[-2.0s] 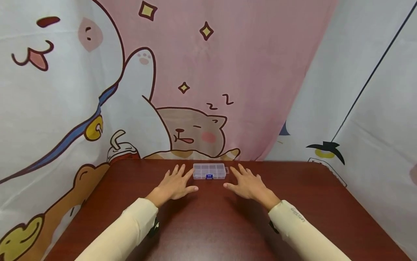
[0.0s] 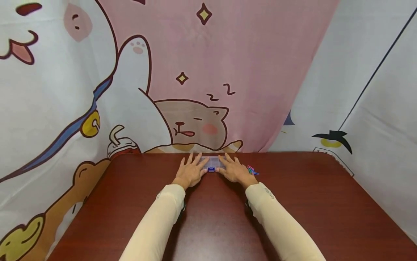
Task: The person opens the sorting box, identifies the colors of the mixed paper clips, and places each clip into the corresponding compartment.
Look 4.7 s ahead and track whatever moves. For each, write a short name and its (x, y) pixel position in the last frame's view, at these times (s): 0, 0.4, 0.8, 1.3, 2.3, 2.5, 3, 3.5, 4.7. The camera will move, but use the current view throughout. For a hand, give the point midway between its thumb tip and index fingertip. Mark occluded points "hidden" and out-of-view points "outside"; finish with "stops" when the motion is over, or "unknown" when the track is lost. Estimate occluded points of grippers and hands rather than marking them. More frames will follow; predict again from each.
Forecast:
clear plastic compartment box with blue latch: (211, 164) (212, 164) (211, 166) (212, 167) (212, 171) stops
right hand: (222, 162) (222, 163) (222, 165) (222, 167) (220, 173) stops

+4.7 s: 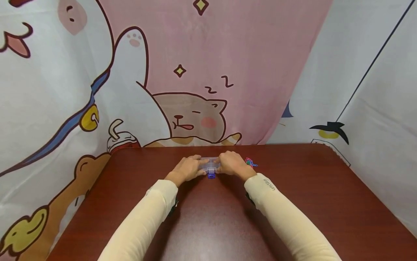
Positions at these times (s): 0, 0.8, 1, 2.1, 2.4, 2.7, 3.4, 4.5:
left hand: (212, 167) (210, 162) (209, 163) (203, 163) stops
right hand: (219, 168) (220, 170) (220, 169) (220, 161) (220, 158) (220, 156) (224, 142) (230, 138)

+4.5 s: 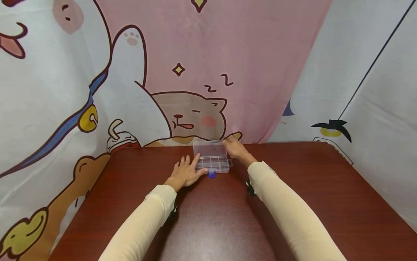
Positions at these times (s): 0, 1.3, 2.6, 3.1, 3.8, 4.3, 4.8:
blue paper clip: hidden (255, 164) (255, 166) (246, 153) (227, 160) (226, 161) hidden
right hand: (230, 137) (264, 158) (261, 166) (253, 156) (233, 160) (232, 160) (240, 160)

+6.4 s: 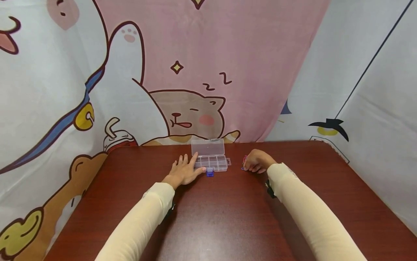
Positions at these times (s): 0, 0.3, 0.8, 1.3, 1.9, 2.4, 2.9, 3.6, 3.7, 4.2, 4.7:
blue paper clip: (243, 168) (243, 168) (237, 159) (224, 157) (225, 157) hidden hidden hidden hidden hidden hidden
right hand: (251, 169) (251, 169) (243, 160) (228, 157) (230, 156) (239, 156) (248, 160) (253, 166) stops

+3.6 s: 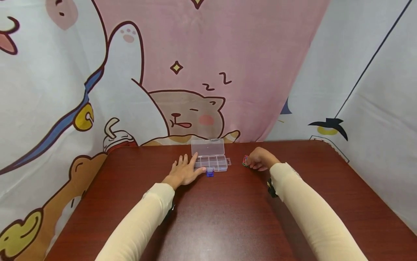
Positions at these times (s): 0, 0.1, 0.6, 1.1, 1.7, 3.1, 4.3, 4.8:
green paper clip: (245, 165) (245, 165) (244, 164) (244, 164) (241, 161) (218, 161) hidden hidden
right hand: (253, 166) (253, 166) (254, 166) (253, 166) (250, 164) (221, 161) (243, 158) (252, 162)

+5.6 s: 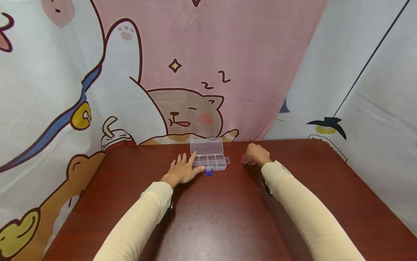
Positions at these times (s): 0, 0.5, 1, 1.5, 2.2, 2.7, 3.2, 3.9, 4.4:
red paper clip: (244, 160) (243, 160) (236, 156) (224, 155) hidden hidden hidden hidden hidden
right hand: (251, 163) (251, 163) (244, 158) (228, 153) (233, 153) (248, 152) (259, 159) (255, 164) (253, 162)

